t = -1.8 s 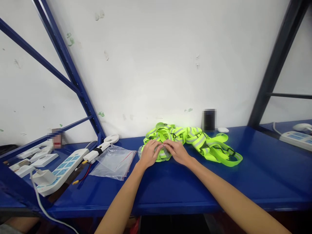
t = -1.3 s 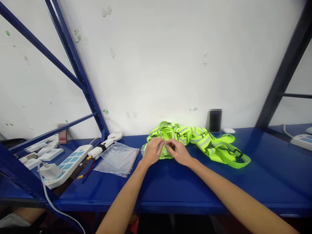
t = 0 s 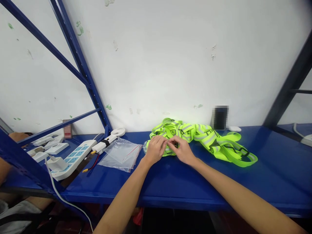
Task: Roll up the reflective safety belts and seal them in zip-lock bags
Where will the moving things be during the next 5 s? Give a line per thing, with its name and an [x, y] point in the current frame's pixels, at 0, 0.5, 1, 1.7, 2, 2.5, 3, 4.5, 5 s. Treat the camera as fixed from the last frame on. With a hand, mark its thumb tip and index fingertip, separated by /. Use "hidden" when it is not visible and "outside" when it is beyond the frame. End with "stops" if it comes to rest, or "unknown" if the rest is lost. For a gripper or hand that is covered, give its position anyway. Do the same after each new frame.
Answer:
left hand: [166, 142]/[167, 143] [161, 139]/[161, 139] [166, 142]/[166, 141] [166, 143]/[167, 141] [166, 143]/[167, 143] [167, 143]/[166, 143] [163, 139]/[163, 139] [164, 139]/[164, 141] [164, 140]/[165, 141]

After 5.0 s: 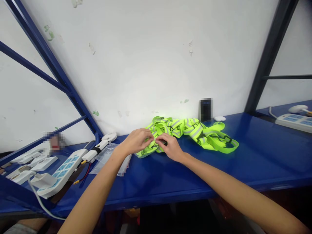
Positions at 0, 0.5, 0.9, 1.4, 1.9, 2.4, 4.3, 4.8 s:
reflective belt in a zip-lock bag: [147, 149] [147, 151] [148, 151] [147, 150] [141, 158] [145, 158] [122, 136] [122, 136]
neon yellow reflective safety belt: [160, 127] [160, 127] [160, 127] [160, 127] [160, 127] [160, 127] [158, 136] [158, 138]
left hand: [152, 140]/[154, 141] [155, 141]/[153, 143] [154, 142]/[152, 144] [151, 142]/[151, 144] [145, 139]/[145, 141] [149, 144]/[148, 145] unknown
right hand: [156, 141]/[156, 143] [157, 143]/[155, 144] [156, 143]/[156, 144] [156, 144]/[157, 145] [155, 141]/[154, 141] [157, 140]/[158, 143] [162, 151]/[160, 151] [164, 137]/[165, 140]

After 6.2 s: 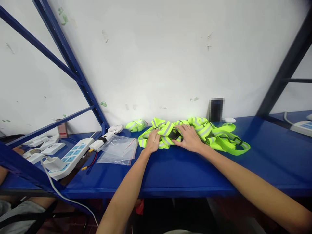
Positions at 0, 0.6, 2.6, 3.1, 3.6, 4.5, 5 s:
neon yellow reflective safety belt: [160, 133] [171, 126] [147, 110] [153, 109] [160, 117] [163, 138] [168, 115]
left hand: [160, 132]/[163, 135] [152, 129]/[156, 126] [160, 114]/[138, 105] [161, 136]/[158, 135] [164, 152]/[152, 124] [140, 156]/[153, 157] [112, 140]/[111, 164]
right hand: [173, 140]/[175, 128] [190, 111]/[191, 119] [143, 72]/[148, 85] [169, 75]/[172, 90] [175, 86]/[173, 92] [181, 99]/[176, 97] [185, 81]/[184, 83]

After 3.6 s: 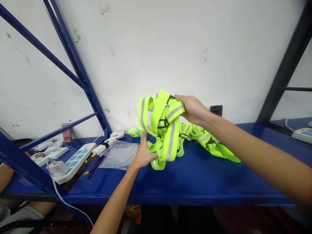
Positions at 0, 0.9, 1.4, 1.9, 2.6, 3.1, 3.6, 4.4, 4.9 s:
neon yellow reflective safety belt: [161, 124] [163, 143] [168, 122] [159, 128] [155, 127] [158, 144] [157, 147] [170, 139] [175, 148]
left hand: [164, 158]/[153, 130] [141, 160]/[153, 162] [115, 145]/[113, 168] [160, 133]/[152, 114] [148, 131]/[147, 129] [150, 126]/[151, 123] [147, 132]/[147, 129] [167, 135]/[167, 136] [173, 136]/[166, 125]
right hand: [174, 95]/[172, 101] [180, 107]/[175, 104] [183, 91]/[182, 92] [154, 94]/[152, 94] [163, 100]/[164, 106] [166, 147]/[166, 149] [170, 164]/[167, 159] [182, 132]/[181, 126] [184, 131]/[177, 120]

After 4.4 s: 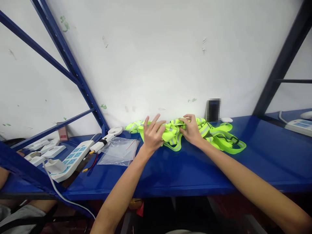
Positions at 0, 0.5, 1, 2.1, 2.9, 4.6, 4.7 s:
neon yellow reflective safety belt: [168, 134] [174, 143] [174, 147] [163, 133] [161, 134] [174, 143] [171, 139]
left hand: [165, 130]/[165, 131] [171, 131]/[164, 120] [182, 143]/[181, 139] [164, 137]/[164, 136] [166, 139]/[159, 132] [171, 140]/[171, 136] [168, 138]/[167, 133]
right hand: [180, 127]/[179, 120] [182, 126]/[175, 115] [179, 127]/[169, 124] [169, 124]/[169, 124] [162, 141]/[160, 129] [167, 136]/[167, 132] [172, 127]/[172, 124]

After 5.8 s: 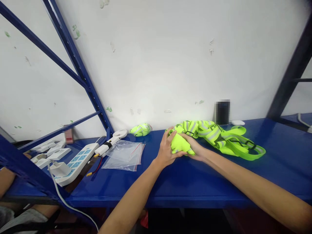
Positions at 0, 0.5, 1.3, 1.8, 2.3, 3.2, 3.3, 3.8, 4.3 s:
neon yellow reflective safety belt: [180, 144] [176, 141] [179, 133] [165, 154] [174, 142] [172, 144] [172, 143] [175, 141] [173, 144]
clear zip-lock bag: [125, 154] [125, 154] [125, 154] [124, 144] [156, 144] [158, 138] [159, 136] [158, 129] [159, 131]
left hand: [186, 153]/[175, 132] [182, 148]/[173, 130] [161, 132]/[159, 125] [131, 144]/[131, 148] [164, 144]/[166, 149] [160, 139]/[161, 142] [160, 139]/[160, 142] [165, 141]/[165, 144] [164, 141]/[163, 146]
right hand: [177, 133]/[172, 138] [170, 147]/[169, 132] [179, 134]/[181, 119] [165, 157]/[162, 142] [174, 142]/[171, 137] [171, 149]/[169, 137] [171, 148]/[170, 136] [173, 145]/[172, 133] [173, 149]/[168, 138]

